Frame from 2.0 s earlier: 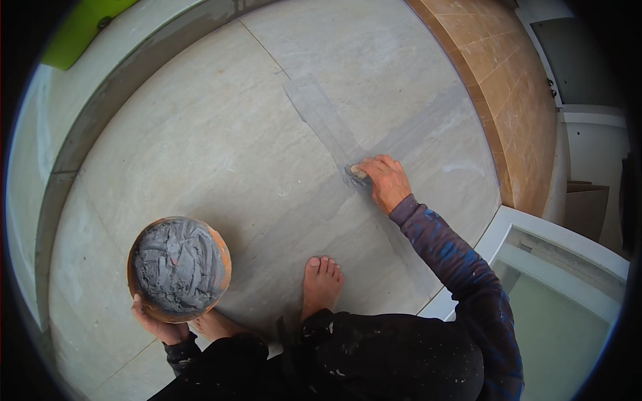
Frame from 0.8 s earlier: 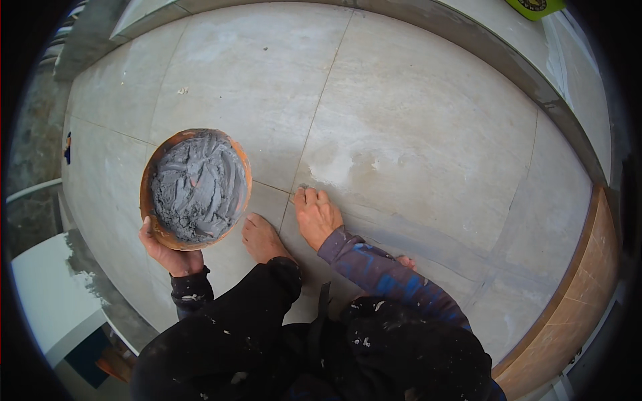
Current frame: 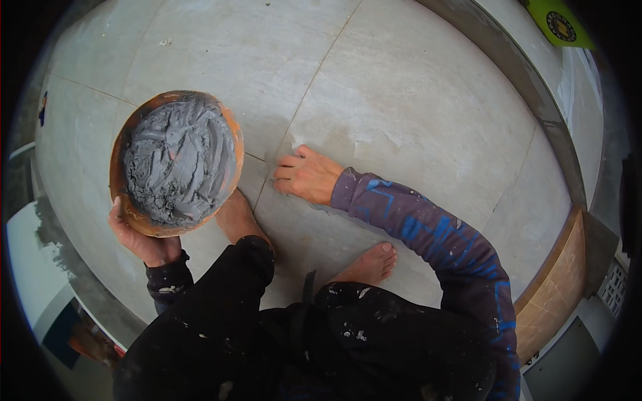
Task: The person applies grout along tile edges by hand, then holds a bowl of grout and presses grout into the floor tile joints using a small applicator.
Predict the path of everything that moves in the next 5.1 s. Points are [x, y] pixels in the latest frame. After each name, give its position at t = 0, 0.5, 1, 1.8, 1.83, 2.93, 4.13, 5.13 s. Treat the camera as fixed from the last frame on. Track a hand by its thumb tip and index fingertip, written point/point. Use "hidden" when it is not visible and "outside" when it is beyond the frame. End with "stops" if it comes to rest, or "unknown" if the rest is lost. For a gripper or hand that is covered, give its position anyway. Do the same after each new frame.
orange bowl of gray grout: [177, 163] [177, 164] [180, 163] [179, 161] [179, 159] [182, 174] [180, 174] [134, 194]
small square grout applicator: [278, 176] [397, 198] outside outside outside outside [303, 113] [305, 158]
left hand: [115, 205]/[127, 178] [113, 206]/[127, 178] [114, 197]/[131, 175] [114, 190]/[133, 168] [114, 190]/[133, 168] [115, 205]/[133, 182] [116, 204]/[132, 182] [92, 239]/[98, 213]
right hand: [291, 189]/[284, 188] [413, 205]/[399, 193] outside outside outside [357, 5]/[355, 2] [319, 109]/[309, 96] [314, 159]/[310, 148]

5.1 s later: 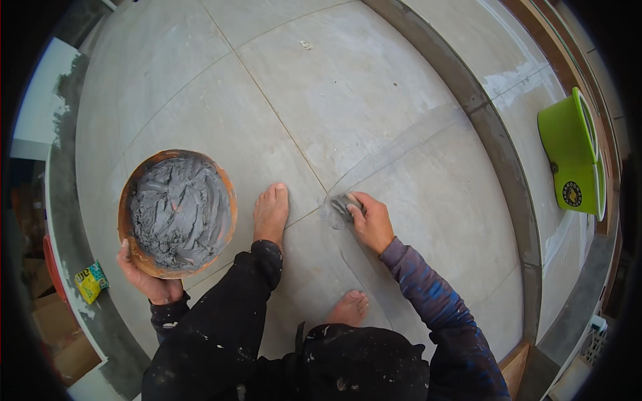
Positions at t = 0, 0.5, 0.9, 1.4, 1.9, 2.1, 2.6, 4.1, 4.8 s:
orange bowl of gray grout: [178, 214] [192, 214] [183, 210] [188, 215] [192, 217] [185, 213] [182, 205] stops
small square grout applicator: [345, 206] [430, 172] [360, 216] [400, 212] [376, 222] [396, 221] [387, 150] [363, 205] [426, 228]
left hand: [121, 245]/[133, 221] [138, 241]/[149, 217] [128, 239]/[139, 216] [131, 247]/[142, 224] [138, 245]/[148, 223] [131, 241]/[142, 220] [127, 234]/[139, 213] stops
right hand: [353, 206]/[350, 196] [437, 183]/[436, 171] [365, 230]/[365, 210] [391, 228]/[397, 213] [372, 233]/[375, 217] [386, 229]/[392, 214] [384, 161]/[388, 149] [383, 207]/[378, 191] [413, 235]/[421, 227]

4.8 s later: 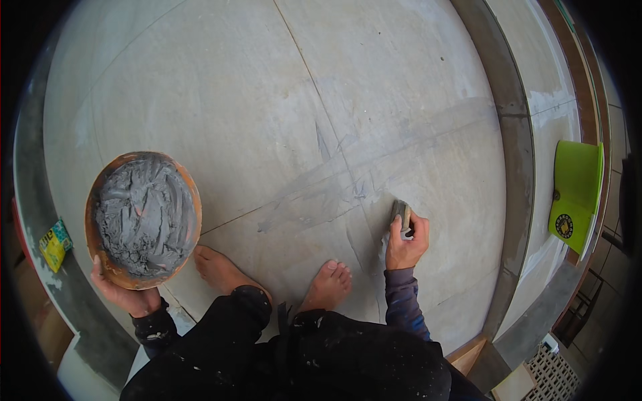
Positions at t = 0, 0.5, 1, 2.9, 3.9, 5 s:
orange bowl of gray grout: [143, 220] [139, 228] [144, 222] [159, 258] [126, 242] [76, 297]
small square grout applicator: [400, 213] [353, 202] [289, 226] [274, 266] [198, 192] [71, 303]
left hand: [94, 259]/[102, 233] [93, 265]/[101, 240] [97, 265]/[103, 238] [125, 303]/[124, 271] [88, 275]/[94, 254] [60, 314]/[62, 291]
right hand: [387, 221]/[395, 212] [343, 206]/[355, 197] [285, 241]/[287, 231] [274, 270]/[278, 263] [208, 195]/[201, 188] [83, 310]/[66, 301]

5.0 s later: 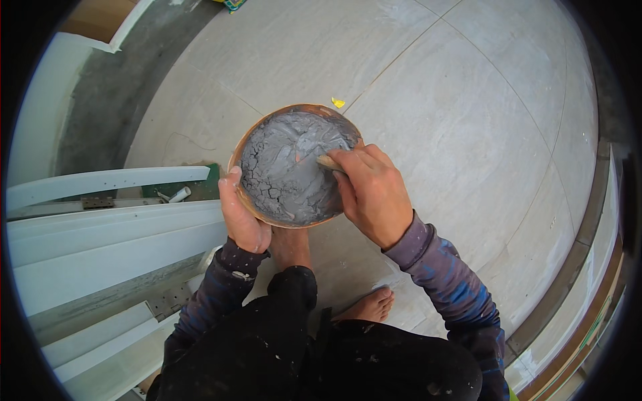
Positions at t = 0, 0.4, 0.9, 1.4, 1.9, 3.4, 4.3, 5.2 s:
orange bowl of gray grout: [297, 165] [291, 220] [313, 212] [318, 196] [325, 199] [324, 185] [323, 182] [353, 195]
small square grout applicator: [329, 162] [325, 253] [348, 252] [370, 272] [387, 288] hidden hidden [395, 275]
left hand: [228, 169]/[253, 150] [231, 213]/[255, 195] [262, 217]/[275, 197] [271, 199]/[281, 184] [284, 207]/[290, 191] [279, 186]/[286, 172] [280, 185]/[288, 171] [323, 203]/[329, 185]
right hand: [344, 176]/[333, 155] [330, 261]/[327, 241] [349, 267]/[348, 261] [339, 218]/[336, 214] [391, 300]/[385, 293] [335, 223]/[332, 215] [345, 206]/[340, 202] [395, 287]/[394, 276]

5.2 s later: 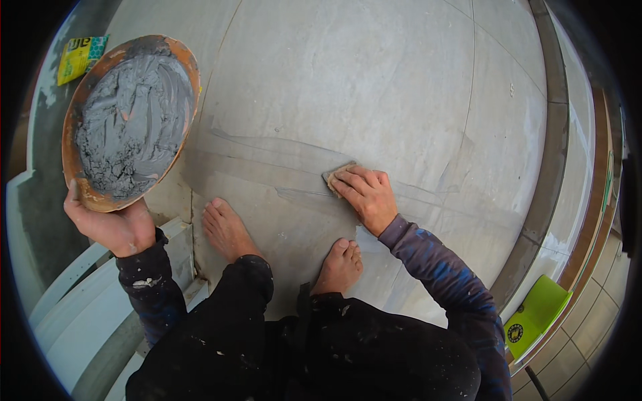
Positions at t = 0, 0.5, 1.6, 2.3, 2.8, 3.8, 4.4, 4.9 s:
orange bowl of gray grout: [131, 122] [133, 117] [103, 129] [143, 105] [73, 122] [91, 121] outside outside
small square grout applicator: [339, 177] [453, 212] [228, 147] [414, 167] [222, 123] [152, 36] [572, 60] [618, 217]
small yellow scrap: [217, 72] [217, 72] [217, 72] [217, 72] [217, 72] [183, 73] [530, 78] [586, 178]
left hand: [71, 185]/[81, 151] [75, 165]/[85, 131] [67, 145]/[78, 128] [84, 132]/[96, 105] unknown
right hand: [353, 196]/[337, 179] [449, 221]/[457, 208] [237, 153]/[238, 136] [410, 171]/[420, 159] [221, 144]/[230, 116] [164, 28]/[174, 15] [583, 77]/[577, 67] [617, 231]/[617, 217]

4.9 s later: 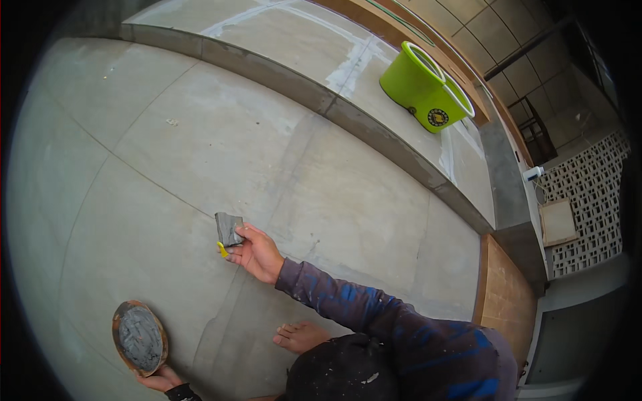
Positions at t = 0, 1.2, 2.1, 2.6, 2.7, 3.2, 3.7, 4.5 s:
orange bowl of gray grout: [139, 338] [252, 311] hidden hidden hidden hidden hidden hidden
small square grout applicator: [230, 230] [367, 219] [428, 235] [428, 248] [428, 247] [434, 217] [435, 205] [432, 197]
small yellow scrap: [222, 250] [272, 165] [272, 165] hidden hidden hidden hidden hidden
left hand: [133, 374]/[131, 357] [269, 224]/[278, 194] [373, 142]/[377, 137] [425, 155]/[426, 150] [428, 157]/[428, 153] unknown
right hand: [240, 228]/[230, 227] [375, 217]/[371, 217] [429, 236]/[431, 229] [433, 253]/[431, 242] [434, 253]/[431, 241] [435, 224]/[435, 213] [440, 212]/[439, 201] [435, 202]/[433, 193]

